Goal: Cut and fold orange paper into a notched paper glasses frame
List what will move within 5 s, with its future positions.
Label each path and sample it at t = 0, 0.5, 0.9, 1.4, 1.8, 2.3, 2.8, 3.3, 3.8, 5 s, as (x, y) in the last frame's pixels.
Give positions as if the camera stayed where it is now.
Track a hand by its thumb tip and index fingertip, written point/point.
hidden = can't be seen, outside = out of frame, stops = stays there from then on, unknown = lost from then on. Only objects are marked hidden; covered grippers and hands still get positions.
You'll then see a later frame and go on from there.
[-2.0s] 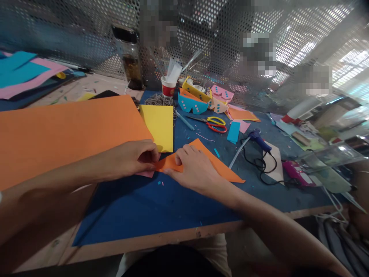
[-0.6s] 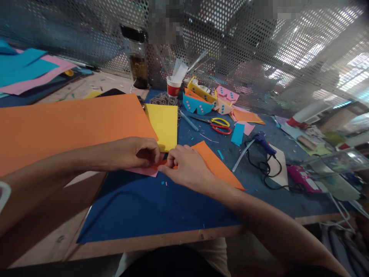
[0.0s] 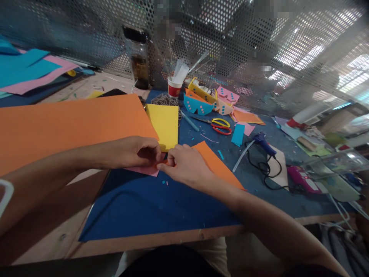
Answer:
folded orange paper triangle: (206, 164) (206, 163) (204, 163) (205, 164) (206, 164) (205, 163) (203, 162) (204, 163) (204, 161) (199, 157)
right hand: (157, 165)/(170, 168) (153, 162)/(165, 163) (160, 156)/(170, 166) (165, 166)/(170, 165) (169, 169)/(170, 165) (173, 170)/(169, 164) (175, 172)/(168, 164) (176, 172)/(169, 166) (175, 174)/(168, 167) (182, 171)/(184, 170)

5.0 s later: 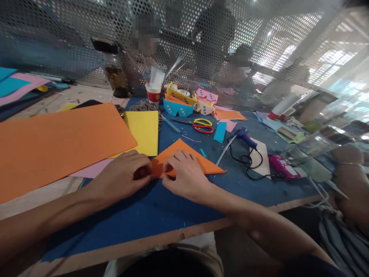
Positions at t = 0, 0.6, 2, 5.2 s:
right hand: (164, 174)/(166, 174) (177, 174)/(171, 174) (192, 174)/(186, 171) (190, 174)/(190, 178)

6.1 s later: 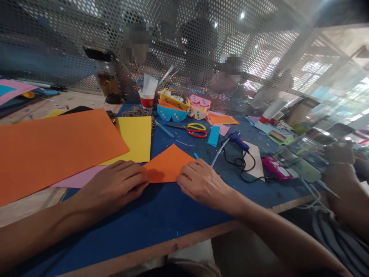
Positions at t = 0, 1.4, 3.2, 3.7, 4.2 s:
left hand: (146, 180)/(145, 185) (145, 179)/(144, 185) (139, 176)/(134, 180) (135, 177)/(124, 183) (136, 177)/(124, 182)

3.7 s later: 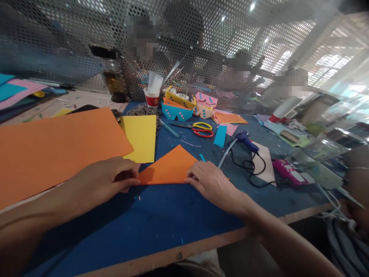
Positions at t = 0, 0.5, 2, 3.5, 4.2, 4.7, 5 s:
left hand: (139, 177)/(129, 183) (140, 177)/(129, 182) (143, 195)/(161, 182) unknown
right hand: (185, 179)/(188, 180) (185, 179)/(188, 180) (186, 178)/(189, 180) (204, 177)/(207, 180) (208, 177)/(209, 179) (211, 176)/(211, 177) (212, 177)/(211, 177)

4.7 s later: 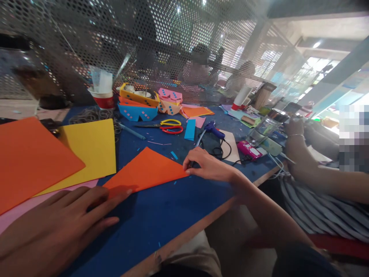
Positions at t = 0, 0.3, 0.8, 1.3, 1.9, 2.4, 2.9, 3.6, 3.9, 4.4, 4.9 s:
right hand: (186, 171)/(186, 172) (186, 171)/(185, 172) (187, 171)/(186, 173) (189, 170)/(186, 174) (173, 177)/(164, 181) (156, 190)/(148, 191) (165, 186)/(151, 187) (184, 180)/(166, 182) (192, 179)/(172, 181) (198, 176)/(178, 177) (192, 180)/(175, 181)

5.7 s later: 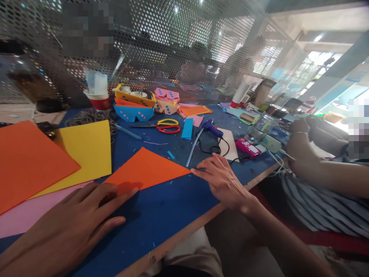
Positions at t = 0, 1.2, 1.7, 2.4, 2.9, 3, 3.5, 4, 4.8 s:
left hand: (123, 215)/(133, 192) (100, 226)/(117, 201) (94, 238)/(110, 203) (82, 241)/(99, 214) (80, 236)/(98, 212) (78, 235)/(98, 213) (59, 232)/(70, 220) (73, 218)/(86, 202) (74, 206)/(84, 198)
right hand: (209, 172)/(191, 172) (210, 172)/(192, 173) (210, 171)/(192, 172) (210, 171)/(192, 173) (210, 171)/(193, 172) (210, 173)/(192, 172) (210, 173)/(193, 174) (208, 173)/(193, 171) (154, 184)/(158, 184)

